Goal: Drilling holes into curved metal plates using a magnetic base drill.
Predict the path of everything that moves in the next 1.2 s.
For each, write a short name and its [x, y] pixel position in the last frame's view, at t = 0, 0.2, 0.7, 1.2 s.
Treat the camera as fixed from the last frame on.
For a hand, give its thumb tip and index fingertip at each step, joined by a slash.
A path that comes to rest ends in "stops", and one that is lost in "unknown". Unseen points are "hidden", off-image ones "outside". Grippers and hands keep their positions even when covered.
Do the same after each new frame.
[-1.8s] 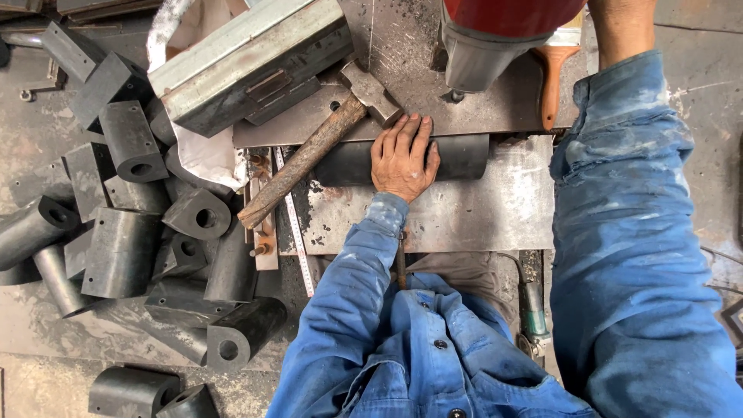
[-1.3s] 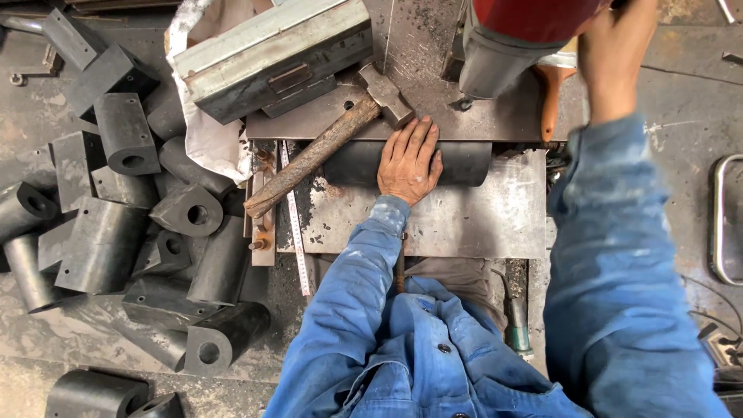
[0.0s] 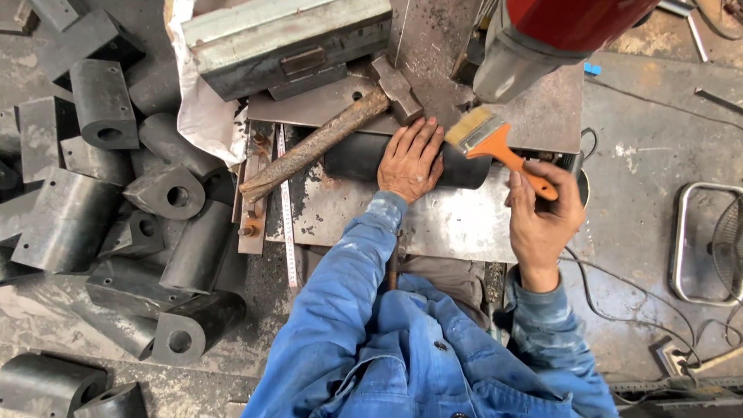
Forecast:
orange-handled paintbrush: [495, 144] [475, 118] [476, 123] [539, 111]
right hand: [518, 171]/[528, 162] [487, 130]/[495, 123] [502, 116]/[510, 111] [590, 122]/[590, 114]

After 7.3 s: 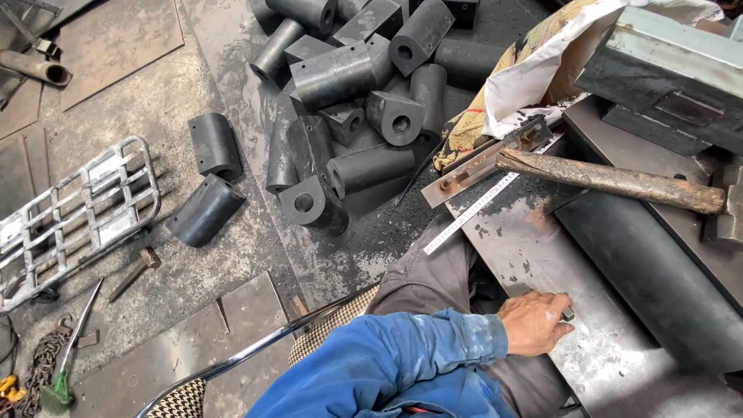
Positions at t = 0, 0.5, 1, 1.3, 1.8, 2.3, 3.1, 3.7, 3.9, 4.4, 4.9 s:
wooden-handled hammer: [633, 186] [633, 186] [633, 186] [633, 186] [633, 186] [659, 177] [706, 174] [697, 191] [690, 188] stops
left hand: [571, 332]/[563, 307] [561, 327]/[554, 303] [562, 340]/[560, 316] [569, 346]/[571, 320] [643, 269]/[652, 241] [711, 219]/[735, 202] outside outside outside outside outside

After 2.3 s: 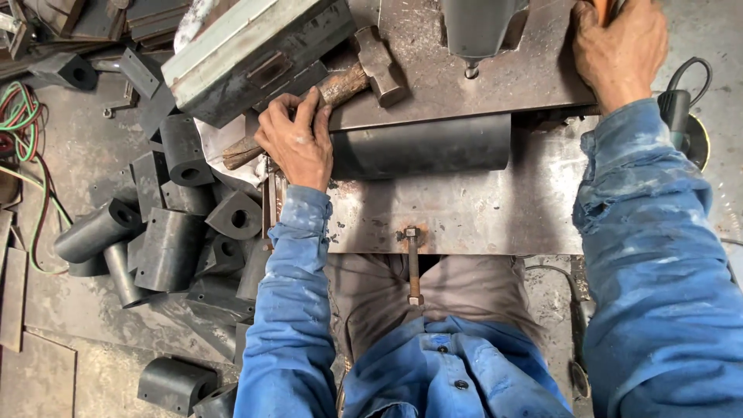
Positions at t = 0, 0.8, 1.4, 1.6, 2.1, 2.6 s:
orange-handled paintbrush: [602, 9] [590, 18] [581, 24] stops
wooden-handled hammer: [319, 99] [328, 64] [323, 90] stops
left hand: [328, 107]/[315, 89] [345, 64]/[327, 50] [411, 55]/[396, 30] [410, 60]/[395, 33] [408, 61]/[395, 37] [402, 60]/[388, 35]
right hand: [582, 10]/[614, 4] [582, 2]/outside outside unknown

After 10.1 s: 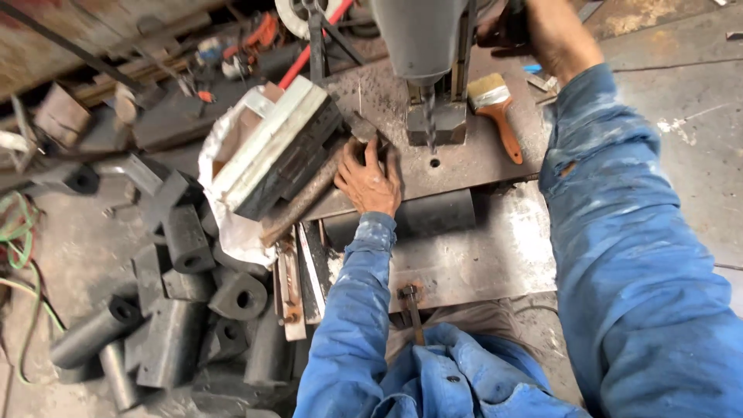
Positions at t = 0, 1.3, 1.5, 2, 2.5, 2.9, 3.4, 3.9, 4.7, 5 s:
wooden-handled hammer: [318, 186] outside outside hidden hidden hidden hidden hidden hidden hidden
black curved workpiece: [401, 219] [401, 219] [401, 219] [401, 219] [401, 219] [401, 219] [432, 212] [482, 252] [500, 259] [502, 265]
left hand: [390, 154]/[373, 136] outside outside unknown
right hand: outside/[493, 24] outside/[522, 4] outside/[523, 10] outside/[514, 15] outside/[511, 7] [516, 153]/[526, 142] [473, 217]/[484, 206] [525, 303]/[533, 287] [453, 271]/[480, 226] [410, 295]/[403, 258]

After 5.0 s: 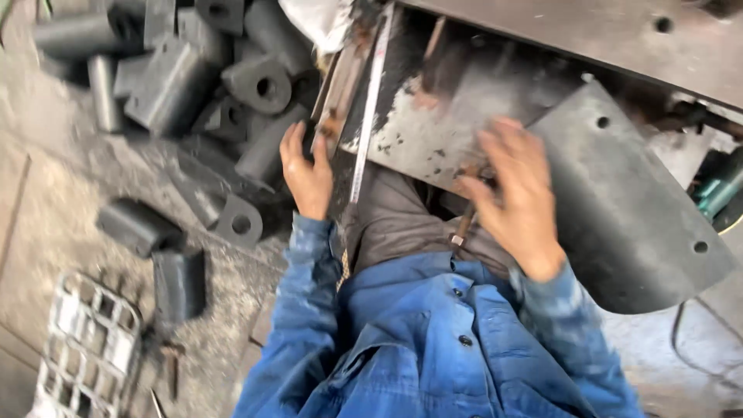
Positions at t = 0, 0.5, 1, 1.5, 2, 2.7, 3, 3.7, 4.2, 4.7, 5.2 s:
black curved workpiece: [621, 197] [599, 206] [602, 200] [630, 213] [632, 211] [659, 215] [655, 216] [646, 216] [639, 214] stops
rusty metal jig with pins and handle: [345, 81] [350, 77] [263, 119] [317, 99] outside outside outside outside outside [688, 181] [672, 167]
left hand: [319, 137]/[301, 124] [337, 101]/[327, 94] [241, 126]/[246, 128] [271, 131]/[263, 123] outside/[739, 72] outside outside outside outside [693, 162]/[680, 128] [722, 128]/[697, 84]
right hand: [471, 179]/[490, 132] [658, 257]/[674, 245] [660, 253]/[677, 242] [673, 269]/[724, 272] [672, 245]/[741, 254] [678, 246]/outside [676, 245]/outside [674, 242]/[739, 246] outside outside outside

